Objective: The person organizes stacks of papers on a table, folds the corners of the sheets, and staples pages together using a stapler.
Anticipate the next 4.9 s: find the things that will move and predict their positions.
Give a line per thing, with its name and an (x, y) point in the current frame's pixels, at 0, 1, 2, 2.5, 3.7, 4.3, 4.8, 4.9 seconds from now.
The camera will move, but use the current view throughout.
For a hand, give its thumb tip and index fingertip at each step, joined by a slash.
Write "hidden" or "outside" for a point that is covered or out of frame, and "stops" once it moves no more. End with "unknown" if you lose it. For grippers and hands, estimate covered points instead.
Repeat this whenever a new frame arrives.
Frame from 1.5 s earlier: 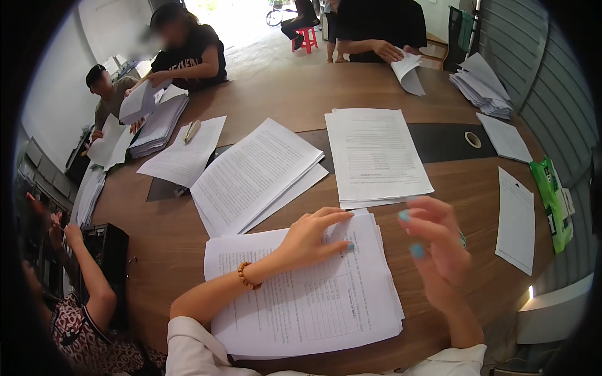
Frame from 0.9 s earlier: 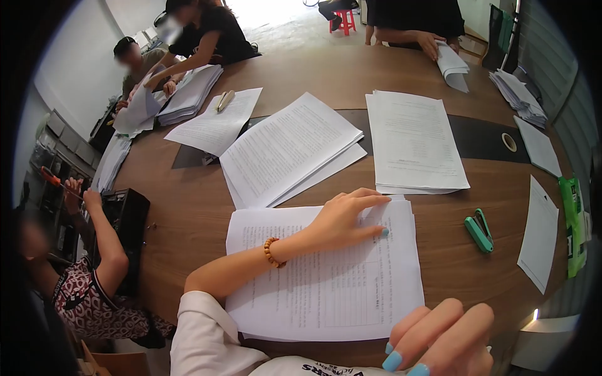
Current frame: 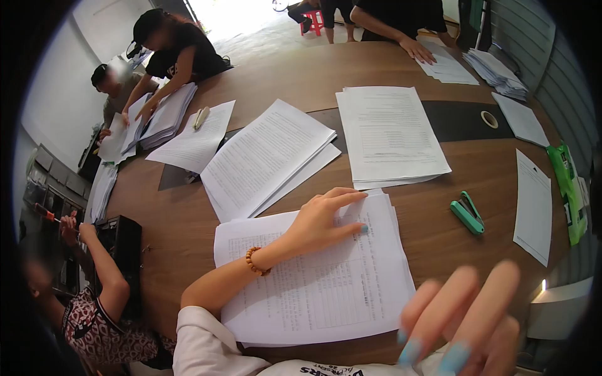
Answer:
left hand: (357, 228)/(364, 198) (357, 229)/(363, 197) (349, 231)/(352, 229) (357, 228)/(357, 201) (347, 231)/(352, 232) (345, 233)/(351, 232) (349, 231)/(356, 228) (350, 234)/(355, 230)
right hand: outside (382, 241)/(398, 210) (382, 243)/(396, 202) (378, 242)/(396, 205) (382, 244)/(394, 204) (386, 242)/(394, 211) (385, 241)/(394, 204) (386, 242)/(392, 205)

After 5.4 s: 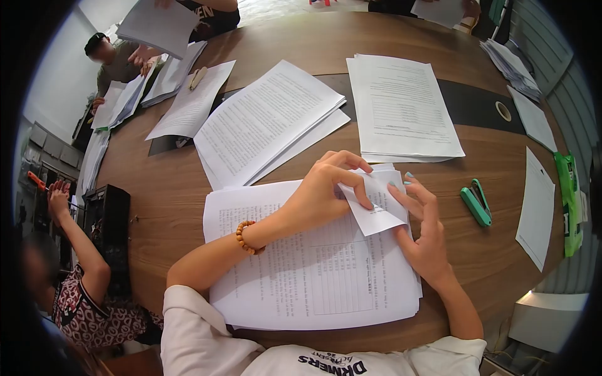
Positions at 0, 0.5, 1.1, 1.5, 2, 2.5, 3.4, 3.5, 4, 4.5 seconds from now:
stack of printed sheets with a table on the top page: (315, 256) (318, 255) (328, 253) (329, 252) (331, 253) (329, 254) (334, 254) (334, 254) (334, 255) (329, 258)
left hand: (361, 211)/(368, 210) (361, 212)/(366, 209) (359, 208)/(365, 205) (359, 213)/(363, 210) (356, 210)/(363, 210) (357, 213)/(362, 215) (356, 211)/(366, 209) (357, 201)/(368, 198) (351, 210)/(364, 210) (355, 181)/(380, 158)
right hand: (397, 226)/(403, 189) (398, 225)/(407, 189) (395, 223)/(416, 185) (396, 224)/(411, 185) (399, 224)/(407, 190) (396, 225)/(411, 185) (402, 221)/(413, 192) (399, 225)/(400, 206) (396, 231)/(393, 220) (399, 211)/(406, 178)

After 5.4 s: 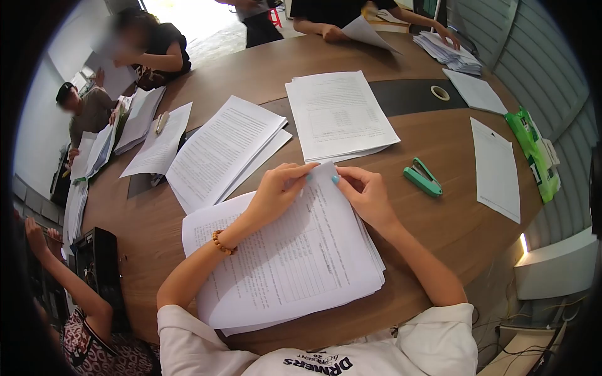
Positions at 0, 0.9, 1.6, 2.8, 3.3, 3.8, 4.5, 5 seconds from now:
stack of printed sheets with a table on the top page: (287, 249) (275, 253) (270, 252) stops
loose stack of printed text pages: (227, 152) (227, 152) (227, 150) (202, 144) (149, 142) (192, 111) (208, 158) (201, 156)
single printed sheet: (158, 143) (158, 143) (158, 143) (153, 144) (187, 148) (243, 155) hidden hidden
left hand: (303, 180)/(316, 162) (268, 173)/(269, 165) (175, 188)/(181, 178) (156, 171)/(153, 168) (105, 149)/(99, 146) (86, 83)/(89, 67) (157, 176)/(151, 168) (151, 176)/(152, 173)
right hand: (337, 181)/(333, 170) (328, 184)/(327, 178) (326, 185)/(325, 183) stops

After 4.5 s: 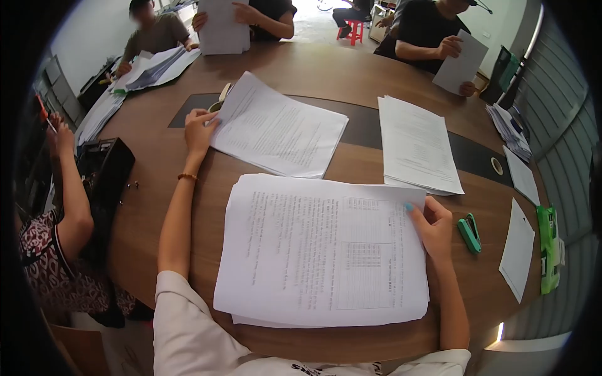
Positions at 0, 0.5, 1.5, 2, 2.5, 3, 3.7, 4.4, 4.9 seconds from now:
stack of printed sheets with a table on the top page: (325, 252) (320, 252) (327, 252) (336, 253) (349, 257) (340, 252) stops
loose stack of printed text pages: (277, 129) (271, 123) (274, 127) (276, 132) (291, 131) stops
left hand: (216, 119)/(215, 108) (211, 116)/(212, 113) (208, 120)/(211, 115) (220, 106)/(225, 96) (369, 226)/(389, 192) (284, 221)/(316, 187) unknown

